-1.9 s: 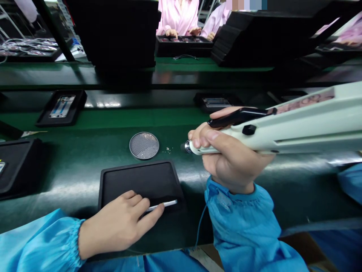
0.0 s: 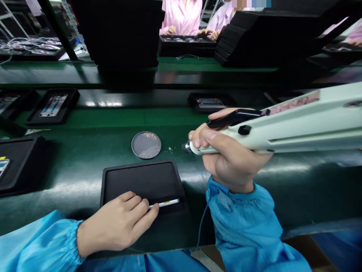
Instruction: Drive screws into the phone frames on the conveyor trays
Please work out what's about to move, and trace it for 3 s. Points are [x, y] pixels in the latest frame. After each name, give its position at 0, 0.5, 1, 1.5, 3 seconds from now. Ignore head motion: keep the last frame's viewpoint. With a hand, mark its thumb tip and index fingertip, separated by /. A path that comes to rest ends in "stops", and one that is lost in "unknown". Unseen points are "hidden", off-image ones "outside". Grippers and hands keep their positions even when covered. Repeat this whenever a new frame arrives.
white electric screwdriver: [277, 128] [275, 129] [276, 128] [276, 128] [292, 105]
phone frame with blue strips: [159, 204] [158, 204] [159, 203] [159, 205] [132, 98]
black foam tray: [143, 187] [143, 187] [143, 187] [143, 187] [131, 106]
left hand: [146, 216]/[157, 205] [145, 212]/[164, 200] [145, 215]/[159, 203] [142, 215]/[154, 205] [118, 105]/[114, 102]
right hand: [205, 130]/[215, 118] [205, 131]/[213, 120] [205, 131]/[213, 120] [204, 132]/[214, 120] [237, 102]/[248, 97]

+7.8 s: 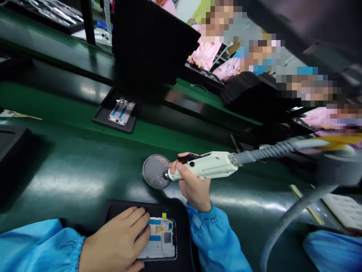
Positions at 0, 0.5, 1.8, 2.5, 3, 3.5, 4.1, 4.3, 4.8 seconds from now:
white electric screwdriver: [203, 166] [195, 166] [231, 216] [197, 214] [195, 217] [194, 218] [195, 218] [198, 222] [202, 236]
left hand: [147, 265]/[151, 228] [148, 266]/[152, 229] [149, 257]/[146, 224] [149, 254]/[145, 226] [150, 255]/[145, 228] [150, 255]/[145, 227] [151, 255]/[146, 228] [151, 239]/[145, 225] [148, 235]/[142, 232]
right hand: [176, 162]/[180, 155] [172, 163]/[175, 158] [192, 201]/[196, 191] [165, 205]/[166, 196] [164, 207]/[164, 196] [164, 209]/[165, 197] [163, 208]/[164, 197] [166, 215]/[167, 202] [169, 232]/[167, 217]

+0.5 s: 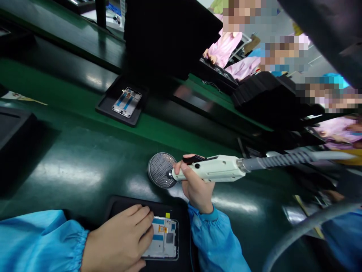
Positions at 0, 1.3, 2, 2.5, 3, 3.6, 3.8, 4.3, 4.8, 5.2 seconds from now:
white electric screwdriver: [208, 169] [258, 232] [214, 223] [212, 226] [212, 228] [212, 228] [219, 235] [228, 254] [229, 257] [230, 256]
left hand: [149, 264]/[154, 227] [150, 255]/[149, 222] [150, 252]/[147, 224] [151, 253]/[148, 226] [152, 253]/[148, 225] [152, 254]/[148, 226] [154, 238]/[148, 223] [151, 234]/[144, 229] [152, 233]/[147, 225] [153, 236]/[148, 228]
right hand: [182, 163]/[186, 158] [208, 208]/[214, 198] [175, 208]/[178, 199] [174, 210]/[176, 199] [174, 212]/[178, 201] [173, 212]/[177, 200] [177, 220]/[180, 206] [183, 240]/[182, 224] stops

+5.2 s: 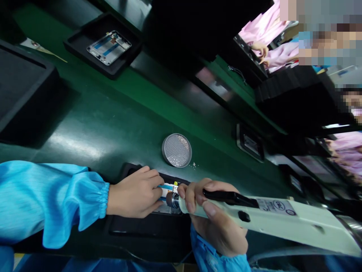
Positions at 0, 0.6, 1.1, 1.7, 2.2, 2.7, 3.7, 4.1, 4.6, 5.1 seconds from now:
white electric screwdriver: [265, 215] [269, 219] [262, 216] [265, 211] [241, 200] [236, 199] [288, 210] [290, 216] [305, 178] [266, 172]
left hand: [163, 202]/[158, 196] [163, 199]/[155, 199] [163, 199]/[155, 200] [164, 202]/[159, 197] [156, 205]/[153, 202] [155, 205]/[153, 201] [155, 206]/[152, 203] [176, 200]/[175, 198] [191, 167]/[185, 168] [156, 215]/[159, 195]
right hand: [210, 202]/[211, 189] [208, 205]/[213, 188] [205, 204]/[210, 189] [206, 192]/[215, 182] [195, 182]/[203, 173] [193, 183]/[200, 174] [272, 197]/[274, 184] [266, 204]/[270, 190] [267, 160]/[278, 157] [231, 156]/[234, 151]

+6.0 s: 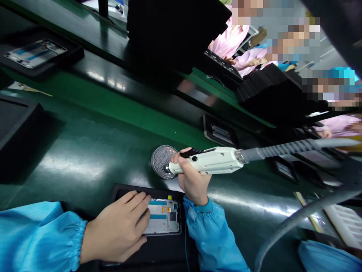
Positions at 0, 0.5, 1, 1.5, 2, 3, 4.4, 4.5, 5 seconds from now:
white electric screwdriver: [205, 162] [298, 187] [234, 210] [216, 207] [216, 211] [216, 216] hidden hidden hidden
phone frame with blue strips: [155, 217] [155, 217] [155, 217] [155, 217] [155, 217] [155, 217] [181, 260] [181, 258] [180, 255]
left hand: [150, 237]/[150, 210] [150, 237]/[149, 211] [149, 237]/[151, 210] [150, 237]/[151, 210] [149, 238]/[151, 211] [150, 236]/[151, 211] outside/[173, 258] outside/[174, 258] [162, 269]/[178, 253]
right hand: [178, 156]/[182, 152] [280, 173]/[285, 165] [193, 198]/[198, 187] [178, 195]/[182, 186] [178, 198]/[180, 189] [176, 203]/[177, 196] outside outside [351, 246]/outside

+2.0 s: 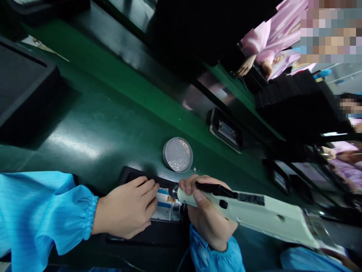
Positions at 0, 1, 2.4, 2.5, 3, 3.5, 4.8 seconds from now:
white electric screwdriver: [243, 209] [242, 215] hidden hidden hidden outside outside
phone frame with blue strips: [159, 205] [159, 205] [185, 245] [185, 244] [184, 241] [180, 234] [181, 234]
left hand: [153, 221]/[157, 197] [153, 219]/[157, 197] [166, 256]/[178, 243] [166, 258]/[179, 242] [168, 250]/[183, 239] [162, 244]/[181, 234] [168, 244]/[187, 235]
right hand: [196, 190]/[202, 182] [193, 194]/[197, 188] outside outside outside outside [331, 217]/[348, 216]

